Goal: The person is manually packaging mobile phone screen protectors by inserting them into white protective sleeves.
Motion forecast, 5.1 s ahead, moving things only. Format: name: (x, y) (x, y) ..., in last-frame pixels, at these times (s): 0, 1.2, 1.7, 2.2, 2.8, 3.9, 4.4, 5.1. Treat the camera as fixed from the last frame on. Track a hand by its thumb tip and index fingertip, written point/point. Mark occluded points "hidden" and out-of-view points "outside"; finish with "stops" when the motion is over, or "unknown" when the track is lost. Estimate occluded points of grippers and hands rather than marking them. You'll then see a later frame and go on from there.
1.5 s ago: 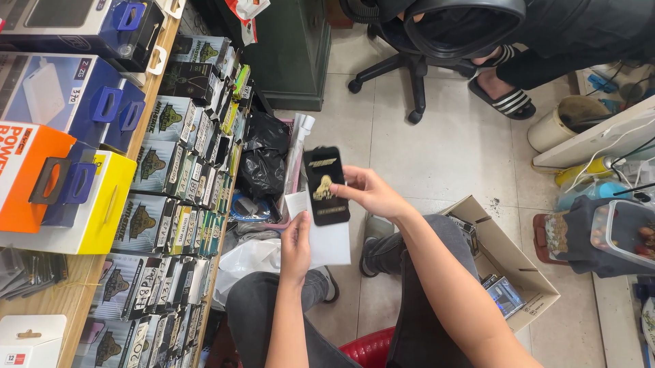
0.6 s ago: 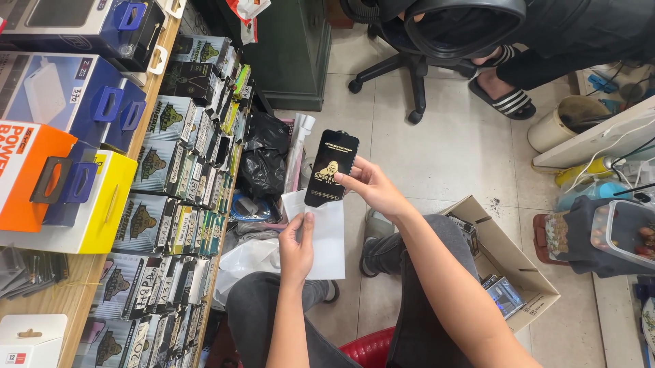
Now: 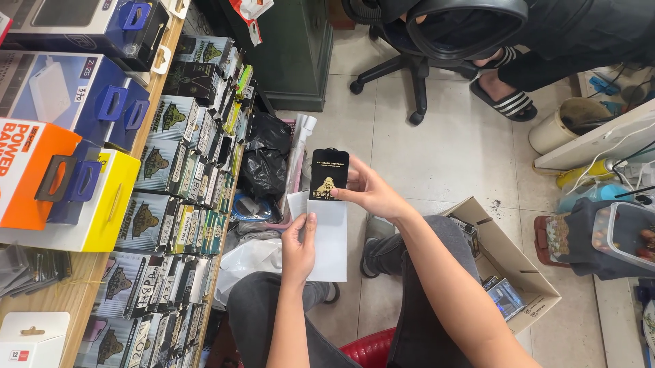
white protective sleeve: (326, 241) (323, 238) (434, 173) (441, 263) hidden hidden hidden hidden
white protective sleeve: (297, 205) (295, 203) (303, 222) (317, 222) (317, 220) (322, 228) (326, 228) (316, 223)
left hand: (313, 215)/(323, 228) (307, 212)/(319, 217) (296, 214)/(301, 202) (313, 211)/(318, 199) (313, 211)/(316, 195) (327, 214)/(316, 198) (338, 217)/(335, 226) (313, 210)/(316, 216)
right hand: (326, 196)/(320, 160) (324, 214)/(312, 202) (456, 172)/(459, 175) (447, 266)/(447, 261) (440, 245)/(444, 226) (319, 194)/(320, 194) (325, 193)/(327, 192) (369, 139)/(366, 153)

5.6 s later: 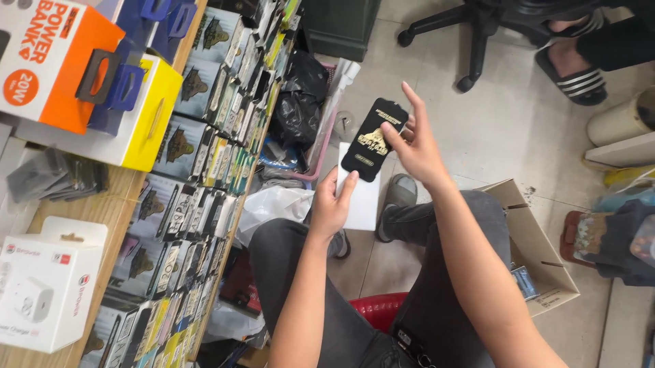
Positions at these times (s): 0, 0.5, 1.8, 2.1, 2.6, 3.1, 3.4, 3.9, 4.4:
black screen protector with gold logo: (375, 140) (359, 134) (364, 138) (349, 134) (360, 137) (349, 132) (357, 135) (337, 128) (359, 135)
white protective sleeve: (359, 194) (351, 194) (354, 191) (346, 192) (353, 191) (346, 190) (352, 191) (339, 189) (350, 191)
left hand: (357, 168)/(363, 177) (341, 166)/(349, 164) (346, 167)/(351, 164) (334, 167)/(339, 162) (342, 167)/(348, 164) (333, 165)/(339, 163) (342, 166)/(346, 163) (327, 164)/(333, 160) (342, 164)/(347, 160)
right hand: (391, 125)/(411, 84) (353, 179)/(329, 164) (376, 136)/(382, 93) (354, 182)/(334, 166) (377, 137)/(378, 102) (362, 159)/(342, 147) (380, 135)/(382, 99) (357, 169)/(338, 171) (381, 132)/(383, 97)

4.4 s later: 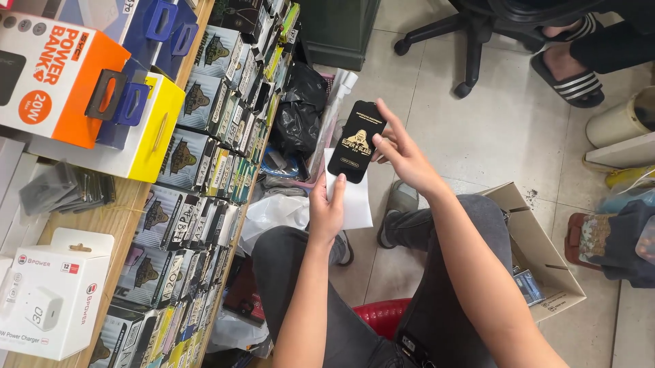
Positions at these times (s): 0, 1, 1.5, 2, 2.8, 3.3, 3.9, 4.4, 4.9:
black screen protector with gold logo: (357, 141) (360, 143) (364, 145) (370, 144) (376, 136) (376, 137) (375, 138) (369, 157) (356, 158)
white protective sleeve: (350, 196) (352, 199) (355, 198) (353, 204) (353, 201) (353, 202) (350, 204) (359, 206) (353, 202)
left hand: (341, 170)/(346, 166) (342, 173)/(347, 171) (345, 174)/(351, 170) (332, 179)/(344, 181) (340, 181)/(349, 189) (339, 179)/(347, 191) (336, 179)/(344, 183) (350, 177)/(359, 182) (338, 177)/(345, 182)
right hand: (378, 138)/(379, 104) (355, 187)/(334, 165) (388, 131)/(406, 98) (372, 145)/(368, 143) (374, 141)/(374, 137) (377, 141)/(376, 138) (375, 144)/(372, 140) (370, 166)/(365, 160) (368, 167)/(359, 149)

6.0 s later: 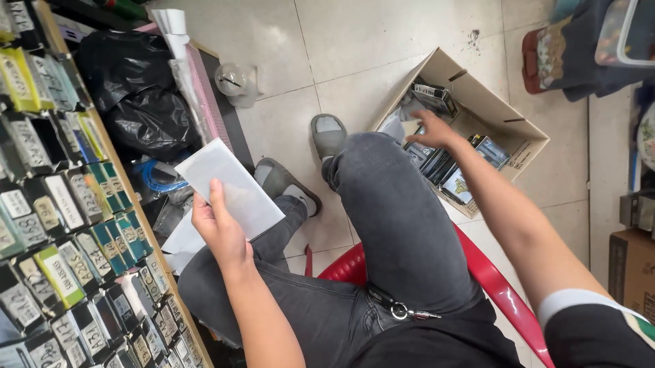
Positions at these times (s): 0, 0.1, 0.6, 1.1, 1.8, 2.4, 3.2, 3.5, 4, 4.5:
white protective sleeve: (230, 192) (235, 186) (243, 176) (265, 172) hidden hidden hidden hidden hidden hidden
stack of white sleeved protectors: (394, 126) (394, 126) (392, 134) (475, 82) (305, 208) (278, 205) (226, 243) (142, 323) (138, 291) (169, 263)
small printed screen protector box: (433, 98) (433, 98) (433, 98) (433, 98) (437, 93) (442, 88) (370, 156) (276, 183) (269, 220) (273, 212)
left hand: (210, 179)/(222, 178) (216, 175)/(228, 176) (228, 164)/(237, 164) (238, 176)/(282, 148) (274, 196)/(327, 179) (238, 192)/(250, 151) (185, 229)/(195, 200) (136, 330)/(110, 298) (132, 288)/(99, 272) (187, 258)/(152, 230)
right hand: (407, 140)/(411, 116) (399, 140)/(404, 110) (392, 143)/(393, 133) (460, 93)/(467, 69) (396, 91)/(380, 80) (443, 99)/(450, 91) (363, 206)/(341, 164) (278, 232)/(242, 196) (269, 270)/(237, 223) (264, 265)/(245, 216)

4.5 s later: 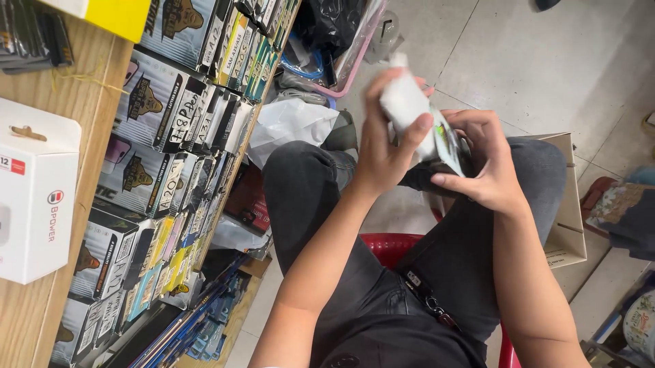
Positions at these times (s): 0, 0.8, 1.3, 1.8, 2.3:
small printed screen protector box: (448, 145) (474, 120) (472, 126) (470, 130) (538, 112)
left hand: (426, 119)/(400, 74) (444, 121)/(467, 79) (449, 123)/(472, 91) (449, 124)/(472, 108) (433, 113)/(445, 86)
right hand: (434, 178)/(454, 127) (433, 144)/(480, 96) (434, 145)/(473, 93) (431, 147)/(474, 94) (482, 136)/(583, 101)

